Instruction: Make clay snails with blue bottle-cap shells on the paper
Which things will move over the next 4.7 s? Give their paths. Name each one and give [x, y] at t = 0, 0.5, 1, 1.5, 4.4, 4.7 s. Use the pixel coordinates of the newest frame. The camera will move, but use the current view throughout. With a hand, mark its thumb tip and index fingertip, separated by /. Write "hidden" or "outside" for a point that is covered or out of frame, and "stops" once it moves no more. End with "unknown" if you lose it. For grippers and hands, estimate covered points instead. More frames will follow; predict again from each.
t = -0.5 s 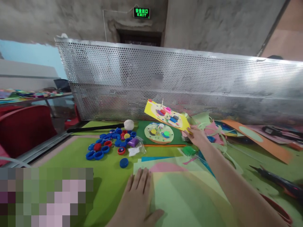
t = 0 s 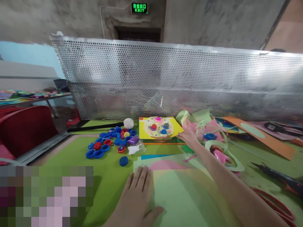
clear bag of purple clay: [134, 141] [134, 141] [134, 141] [135, 133] [171, 185] [167, 178]
left hand: [161, 207]/[152, 172] [159, 205]/[149, 171] [137, 159]/[134, 149] [144, 135]/[141, 130] [178, 201]/[176, 215] [168, 196]/[172, 206]

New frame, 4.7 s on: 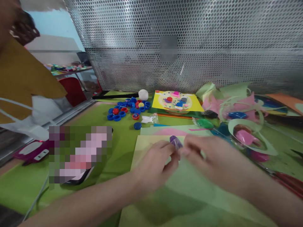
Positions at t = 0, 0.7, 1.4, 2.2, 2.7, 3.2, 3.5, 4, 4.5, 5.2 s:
clear bag of purple clay: [176, 143] [176, 144] [179, 145] [182, 151] [182, 151] [186, 146] [185, 150] [187, 149] [188, 153] [193, 146]
piece of purple clay: hidden hidden hidden hidden hidden hidden hidden hidden [179, 154] [162, 144]
left hand: [175, 156]/[177, 164] [167, 149]/[167, 160] [162, 141]/[165, 136] unknown
right hand: [174, 154]/[184, 160] [189, 155]/[197, 171] [184, 151]/[178, 140] [186, 155]/[179, 148] [186, 155]/[183, 157] [185, 153]/[179, 147] [180, 160]/[181, 150] [173, 154]/[172, 145] [178, 162]/[175, 144] [189, 136]/[185, 137]

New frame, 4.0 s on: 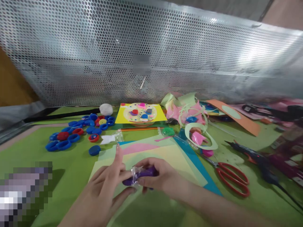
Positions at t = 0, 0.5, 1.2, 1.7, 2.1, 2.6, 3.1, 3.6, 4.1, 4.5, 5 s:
clear bag of purple clay: [145, 173] [147, 177] [152, 166] [151, 164] [147, 169] [144, 175] [145, 179] [146, 179] [143, 178] [140, 194] [144, 199]
piece of purple clay: hidden [128, 189] [113, 178] [115, 182] [116, 193] stops
left hand: [130, 182]/[117, 150] [132, 181]/[118, 147] [130, 172]/[132, 157] [129, 171]/[133, 150] [131, 178]/[132, 162] [131, 177]/[123, 143] [134, 182]/[133, 167] [136, 186]/[116, 145] [129, 171]/[114, 142] [129, 175]/[120, 141] [132, 182]/[131, 148]
right hand: [133, 183]/[135, 168] [138, 192]/[137, 167] [146, 156]/[146, 156] [148, 159]/[147, 155] [146, 167]/[143, 159] [142, 173]/[138, 164] [140, 171]/[135, 168] [141, 171]/[134, 166] [141, 178]/[135, 169] [137, 178]/[141, 183] [137, 184]/[143, 192]

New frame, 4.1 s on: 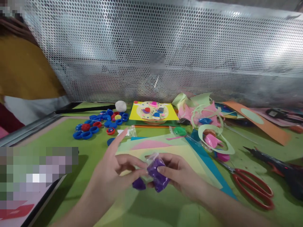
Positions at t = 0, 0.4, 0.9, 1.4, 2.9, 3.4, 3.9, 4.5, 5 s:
clear bag of purple clay: [157, 172] [153, 186] [157, 191] [159, 191] [141, 130] stops
piece of purple clay: [139, 183] [139, 183] [139, 183] [139, 183] [144, 171] [148, 171] [152, 160] [151, 176] [149, 177]
left hand: [145, 163]/[131, 135] [144, 167]/[136, 135] [147, 173]/[146, 143] [146, 179]/[150, 148] [141, 168]/[147, 171] [153, 184]/[150, 151] [146, 166]/[144, 186] [155, 186]/[156, 201] [154, 202]/[158, 188]
right hand: [157, 170]/[150, 163] [152, 171]/[154, 176] [151, 176]/[156, 184] [150, 172]/[159, 181] [140, 163]/[147, 181] [143, 165]/[152, 183] [157, 152]/[165, 165] [143, 176]/[157, 186] [142, 185]/[145, 159]

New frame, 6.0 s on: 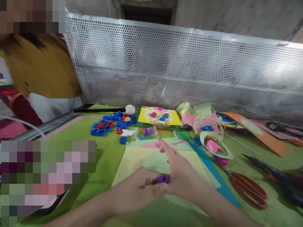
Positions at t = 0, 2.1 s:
piece of purple clay: [161, 180] [144, 150]
left hand: [173, 182]/[154, 194] [158, 149]/[152, 157]

